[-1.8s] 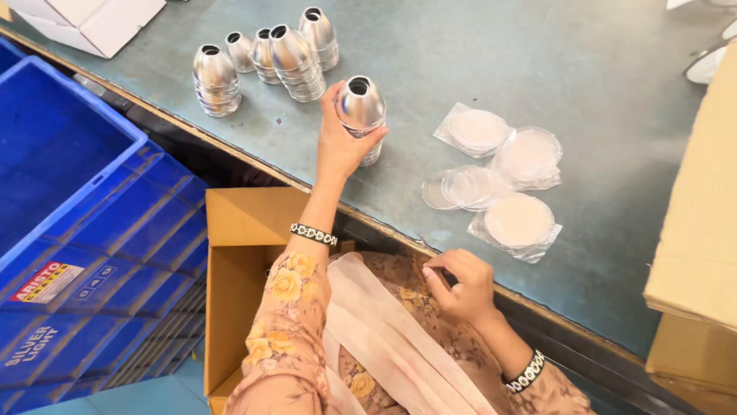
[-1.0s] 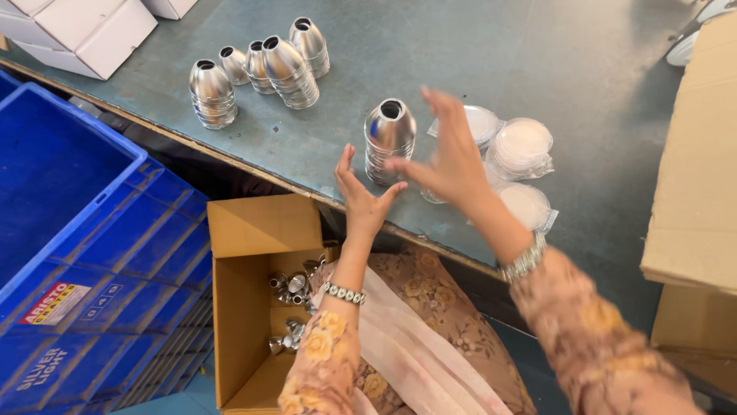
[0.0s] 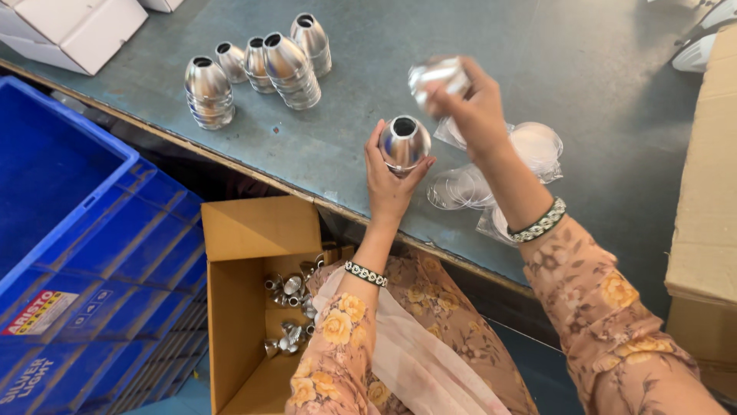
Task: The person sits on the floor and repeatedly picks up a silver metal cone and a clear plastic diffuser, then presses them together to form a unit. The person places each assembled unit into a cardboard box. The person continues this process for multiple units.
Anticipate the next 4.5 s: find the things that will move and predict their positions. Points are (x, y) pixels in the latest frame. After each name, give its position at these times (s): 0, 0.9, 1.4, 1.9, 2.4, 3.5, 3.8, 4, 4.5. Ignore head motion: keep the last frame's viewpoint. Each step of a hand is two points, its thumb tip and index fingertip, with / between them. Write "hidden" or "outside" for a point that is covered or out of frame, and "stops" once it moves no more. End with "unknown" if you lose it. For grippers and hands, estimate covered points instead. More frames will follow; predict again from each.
silver metal cone: (439, 82) (581, 258) (583, 255) (576, 269) (553, 274) (479, 300) (476, 301) (461, 303) (466, 300)
clear plastic diffuser disc: hidden hidden (470, 189) (479, 225) (467, 289) (458, 300) (457, 303) (452, 304) (468, 311)
left hand: (434, 160)/(379, 125) (453, 222)/(471, 169) (449, 215)/(467, 162) (485, 242)/(473, 190) (457, 302)/(455, 258) (470, 344)/(458, 280) (469, 344)/(459, 278) (469, 343)/(462, 285) (464, 325)/(445, 274)
right hand: (433, 88)/(433, 67) (631, 253)/(570, 231) (633, 250)/(570, 229) (625, 259)/(557, 240) (596, 259)/(518, 247) (478, 334)/(479, 278) (476, 334)/(474, 275) (475, 338)/(466, 273) (469, 315)/(470, 283)

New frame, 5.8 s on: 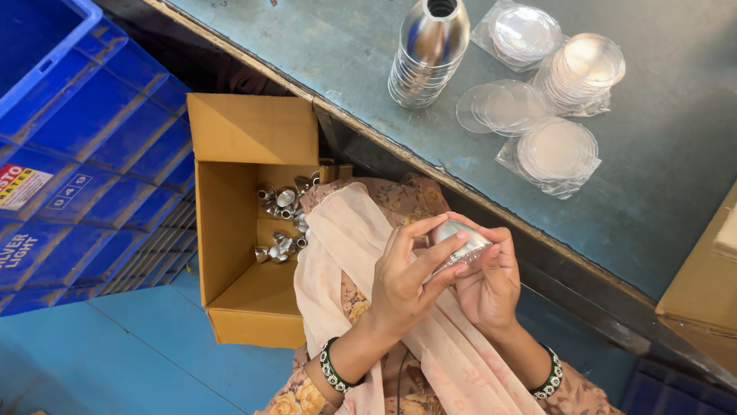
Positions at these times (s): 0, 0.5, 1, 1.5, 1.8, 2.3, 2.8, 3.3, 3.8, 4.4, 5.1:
short stack of silver cones: hidden hidden hidden hidden hidden hidden hidden (384, 19) (466, 227) (479, 238) (477, 251)
silver metal cone: (458, 244) (426, 240) (294, 255) hidden hidden hidden hidden hidden hidden hidden hidden
clear plastic diffuser disc: (465, 257) (431, 241) hidden hidden hidden hidden hidden hidden hidden hidden hidden
left hand: (466, 268)/(463, 236) (420, 240)/(416, 216) (302, 256)/(281, 253) (309, 257)/(308, 254) (299, 244)/(298, 241) (446, 115)/(370, 10) (459, 72)/outside (405, 37)/outside (421, 213)/(454, 214) (494, 259)/(482, 202) (498, 276)/(480, 211)
right hand: (498, 246)/(483, 232) (458, 229)/(449, 218) (408, 248)/(408, 239) (400, 241)/(400, 234) (403, 241)/(403, 235) (410, 244)/(411, 239) (413, 242)/(413, 237) (415, 247)/(413, 239) (449, 267)/(488, 187) (466, 273)/(482, 205) (463, 281)/(475, 223)

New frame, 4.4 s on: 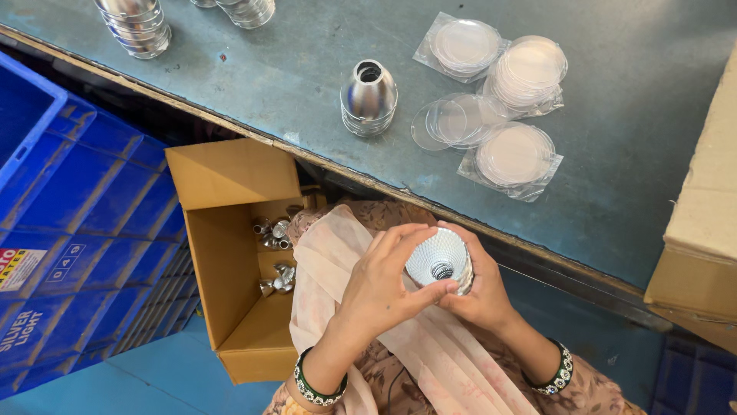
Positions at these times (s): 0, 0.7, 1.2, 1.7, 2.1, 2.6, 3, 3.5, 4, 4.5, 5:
short stack of silver cones: (439, 262) (442, 274) (457, 280) (466, 280) (495, 275) (456, 271) (440, 273) (437, 275) (439, 279) (438, 287) (438, 288)
clear plastic diffuser disc: hidden hidden (456, 117) (446, 155) (444, 257) (398, 264) (425, 270) (422, 273) (421, 278) (419, 285) (418, 287)
left hand: (450, 284)/(432, 228) (459, 299)/(436, 235) (442, 154)/(446, 86) (447, 183)/(443, 123) (420, 273)/(428, 240) (408, 300)/(403, 234) (432, 310)/(433, 252) (420, 313)/(420, 239) (410, 314)/(434, 261) (403, 316)/(434, 267) (404, 318)/(437, 268)
right hand: (433, 297)/(443, 226) (435, 304)/(440, 243) (450, 313)/(457, 249) (470, 317)/(462, 245) (535, 290)/(465, 236) (449, 308)/(459, 239) (428, 305)/(438, 239) (430, 302)/(437, 240) (431, 307)/(432, 243) (427, 321)/(429, 254) (426, 321)/(427, 255)

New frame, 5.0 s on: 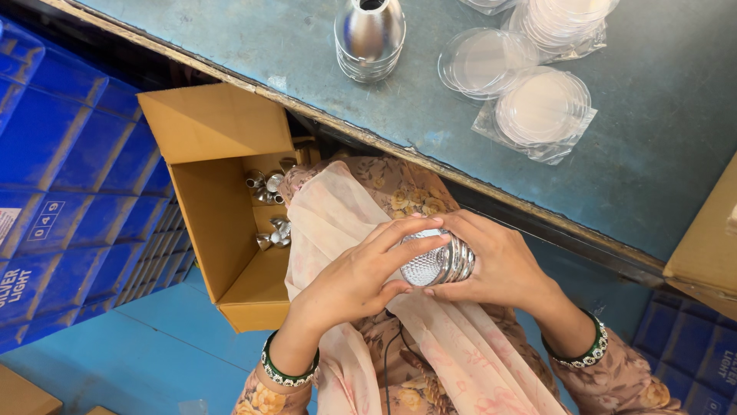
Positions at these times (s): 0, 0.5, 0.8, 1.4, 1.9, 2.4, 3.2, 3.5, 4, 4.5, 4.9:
short stack of silver cones: (444, 258) (446, 259) (572, 196) (653, 139) stops
silver metal cone: hidden (405, 253) (370, 234) (419, 235) (452, 249) (438, 241) (442, 245) (428, 236) (307, 205) hidden hidden
clear plastic diffuser disc: (423, 258) (401, 253) (365, 234) (417, 236) (452, 254) (440, 257) (445, 260) (438, 247) (310, 205) hidden hidden
left hand: (406, 291)/(446, 239) (401, 292)/(419, 228) (375, 272)/(372, 204) (421, 272)/(435, 207) (438, 277)/(477, 243) (437, 269)/(416, 216) (435, 275)/(410, 232) (428, 266)/(407, 222) (308, 216)/(285, 200) (301, 291)/(297, 279) (325, 274)/(325, 273)
right hand: (429, 293)/(433, 222) (434, 296)/(422, 228) (554, 244)/(603, 168) (593, 184)/outside (451, 253)/(444, 215) (445, 260)/(449, 221) (462, 254)/(446, 228) (471, 228)/(447, 210) (427, 245)/(419, 221) (412, 253)/(403, 251) (407, 253)/(399, 251)

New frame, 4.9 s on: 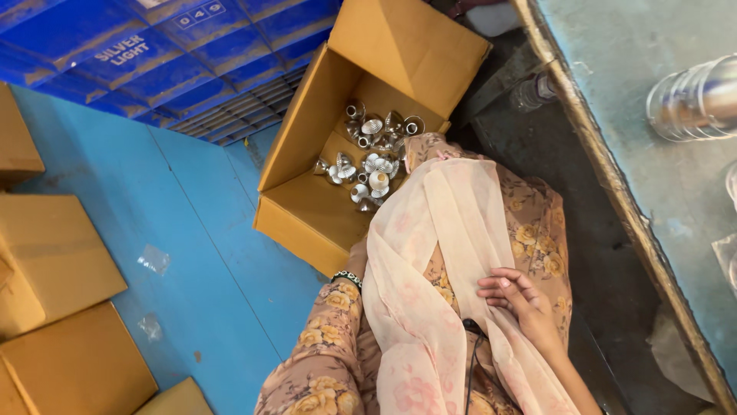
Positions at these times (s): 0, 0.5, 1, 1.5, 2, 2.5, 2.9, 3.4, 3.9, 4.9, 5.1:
silver metal cone: hidden hidden hidden hidden outside outside outside outside (700, 318) (683, 321) (682, 320)
clear plastic diffuser disc: hidden hidden hidden hidden hidden hidden outside outside (689, 307) (696, 321) (695, 320)
left hand: (381, 240)/(378, 237) (375, 173)/(370, 164) (660, 267)/(680, 254) outside outside outside outside outside (674, 347)/(702, 276) (691, 366)/(715, 292) (691, 366)/(715, 292)
right hand: (506, 282)/(493, 274) outside outside outside outside outside outside outside (698, 348)/(728, 294) (701, 328)/(695, 286) (698, 327)/(694, 286)

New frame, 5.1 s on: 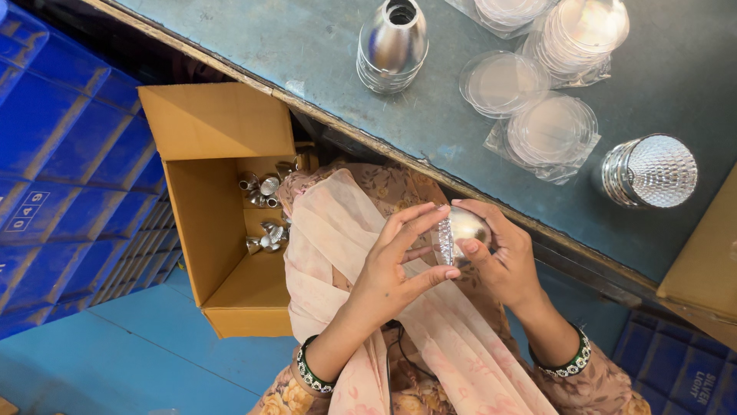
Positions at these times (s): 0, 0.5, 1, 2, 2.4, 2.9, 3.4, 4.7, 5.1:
silver metal cone: (464, 236) (463, 236) (442, 243) (433, 249) (428, 248) (265, 266) (276, 254) hidden hidden
clear plastic diffuser disc: (443, 240) (444, 240) (440, 245) (433, 264) (429, 262) hidden hidden hidden hidden
silver metal cone: hidden hidden hidden hidden hidden hidden hidden (655, 159) (681, 165)
left hand: (456, 276)/(446, 210) (456, 277)/(446, 211) (451, 276)/(458, 229) (434, 273)/(431, 242) (427, 266)/(425, 239) (275, 263)/(251, 259) (291, 282)/(288, 277) (486, 110)/(522, 41) (508, 107)/(538, 19)
right hand: (462, 239)/(462, 204) (461, 240)/(460, 205) (437, 281)/(448, 214) (441, 271)/(440, 233) (437, 266)/(437, 231) (401, 271)/(395, 238) (378, 265)/(371, 245) (611, 183)/(701, 138) (640, 187)/(709, 151)

